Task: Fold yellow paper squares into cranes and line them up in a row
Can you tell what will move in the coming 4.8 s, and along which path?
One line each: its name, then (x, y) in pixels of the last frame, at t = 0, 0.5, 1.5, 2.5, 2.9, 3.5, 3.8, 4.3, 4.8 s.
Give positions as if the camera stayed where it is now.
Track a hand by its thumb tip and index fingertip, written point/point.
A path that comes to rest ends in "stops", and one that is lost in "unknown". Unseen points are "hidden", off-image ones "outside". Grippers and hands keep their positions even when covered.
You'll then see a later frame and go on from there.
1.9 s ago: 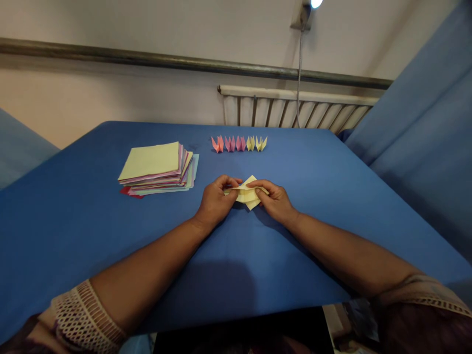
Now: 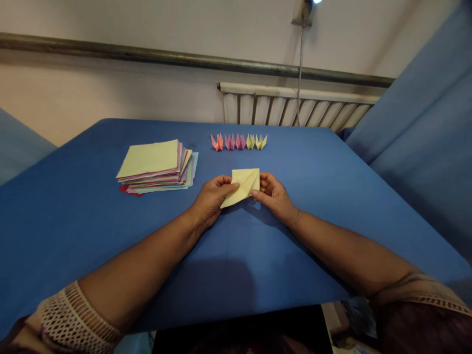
folded yellow paper: (244, 186) (248, 191) (250, 187) (245, 196) (234, 220) (234, 220) (235, 221) stops
left hand: (243, 185)/(237, 184) (251, 192)/(247, 187) (247, 192)/(240, 181) (248, 188)/(241, 186) (242, 216)/(244, 207) (240, 215)/(243, 208) (240, 215)/(244, 209) (239, 214)/(241, 211) (240, 211)/(240, 215)
right hand: (251, 192)/(253, 179) (248, 190)/(251, 188) (257, 179)/(261, 186) (237, 209)/(240, 204) (246, 204)/(254, 204) (259, 205)/(258, 207) (257, 207)/(254, 205) (263, 202)/(260, 204) (263, 208)/(254, 209)

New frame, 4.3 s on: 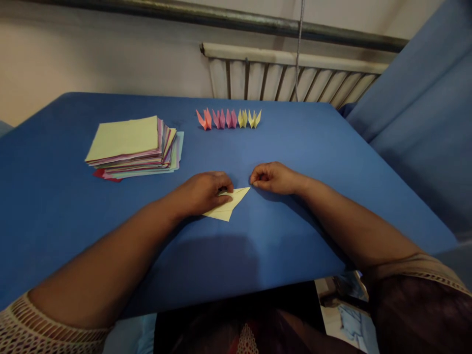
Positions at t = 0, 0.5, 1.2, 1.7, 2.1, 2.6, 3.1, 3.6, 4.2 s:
left hand: (230, 198)/(232, 195) (231, 196)/(232, 200) (230, 195)/(232, 199) (230, 196)/(228, 202) (233, 199)/(233, 199) (235, 199)/(238, 193) (237, 201)/(236, 196) (240, 205)/(233, 198) (238, 197)/(234, 200)
right hand: (256, 185)/(253, 187) (256, 191)/(246, 193) (263, 193)/(243, 188) (265, 193)/(248, 188) (263, 195)/(251, 191) (259, 196)/(246, 192) (261, 194)/(246, 188) (257, 203)/(245, 199) (258, 205)/(243, 198)

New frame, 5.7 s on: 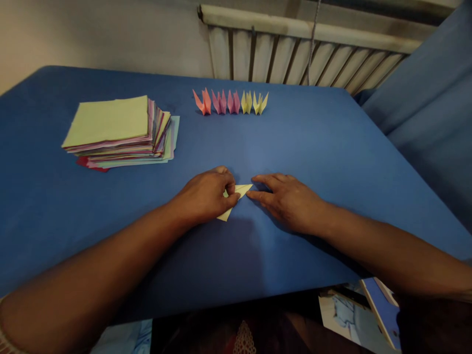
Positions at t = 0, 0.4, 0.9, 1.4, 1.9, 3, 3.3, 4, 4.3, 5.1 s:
folded yellow paper: (231, 201) (231, 200) (234, 200) (234, 201) (235, 200) (233, 201) (230, 202) (225, 200) (224, 208) (238, 183)
left hand: (238, 195)/(233, 196) (235, 193)/(232, 193) (236, 190)/(233, 193) (239, 193)/(235, 195) (240, 194)/(239, 194) (237, 193)/(239, 195) (231, 197)/(236, 195) (230, 193)/(232, 183) (231, 199)/(228, 197) (242, 179)/(239, 169)
right hand: (260, 202)/(247, 195) (261, 198)/(248, 189) (258, 199)/(245, 191) (259, 201)/(247, 191) (261, 200)/(250, 188) (251, 206)/(245, 186) (256, 203)/(251, 186) (239, 177)/(237, 179) (243, 168)/(243, 162) (234, 182)/(244, 182)

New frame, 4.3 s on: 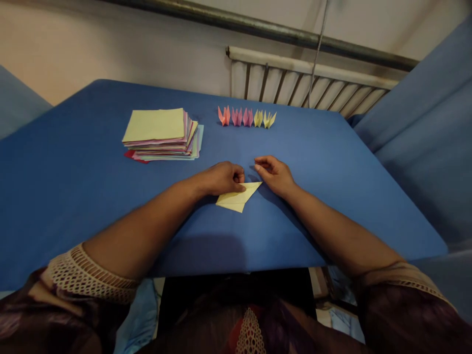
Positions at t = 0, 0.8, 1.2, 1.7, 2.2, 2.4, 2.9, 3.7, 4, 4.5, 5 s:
folded yellow paper: (237, 197) (250, 177) (247, 177) (242, 188) (248, 191) stops
left hand: (244, 189)/(241, 188) (255, 172)/(251, 166) (246, 170)/(241, 168) (238, 184)/(234, 175) (250, 189)/(250, 185) (250, 187)/(250, 186) (249, 185)/(249, 185) (249, 187)/(243, 190) (248, 187)/(245, 190) (250, 187)/(248, 189) (251, 187)/(249, 189)
right hand: (254, 167)/(253, 162) (248, 174)/(255, 177) (250, 175)/(252, 171) (249, 182)/(248, 173) (265, 183)/(263, 169) (264, 185)/(261, 180) (262, 184)/(260, 185) (262, 184)/(259, 184) (266, 184)/(257, 185) (271, 193)/(256, 185) (275, 196)/(259, 186)

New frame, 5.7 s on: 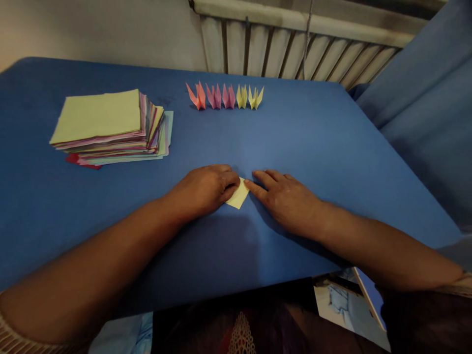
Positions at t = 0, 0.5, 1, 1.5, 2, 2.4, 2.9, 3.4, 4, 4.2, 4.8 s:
folded yellow paper: (237, 193) (236, 192) (234, 193) (235, 192) (237, 187) (237, 174) (235, 177) (237, 178) (241, 177) stops
left hand: (237, 188)/(235, 191) (234, 196)/(237, 189) (225, 207)/(232, 198) (226, 206)/(231, 200) (228, 198)/(235, 197) (232, 181)/(231, 180) (232, 177)/(230, 173) (226, 175)/(228, 160) (234, 194)/(235, 192) (239, 191)/(237, 189) (235, 186)/(229, 189)
right hand: (266, 196)/(246, 183) (257, 194)/(248, 189) (246, 211)/(237, 191) (243, 198)/(239, 188) (242, 205)/(237, 187) (248, 173)/(245, 175) (247, 176)/(247, 175) (253, 179)/(251, 168) (253, 194)/(248, 183) (250, 189)/(250, 185) (253, 181)/(256, 183)

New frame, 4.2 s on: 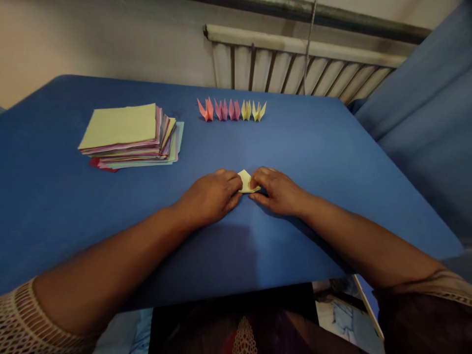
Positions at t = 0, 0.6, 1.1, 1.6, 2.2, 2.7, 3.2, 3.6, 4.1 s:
right hand: (252, 195)/(252, 191) (255, 187)/(258, 190) (258, 186)/(258, 189) (267, 181)/(263, 184) (254, 189)/(256, 191) (255, 187)/(258, 189) (265, 180)/(265, 184) (255, 182)/(241, 170) (249, 205)/(244, 199)

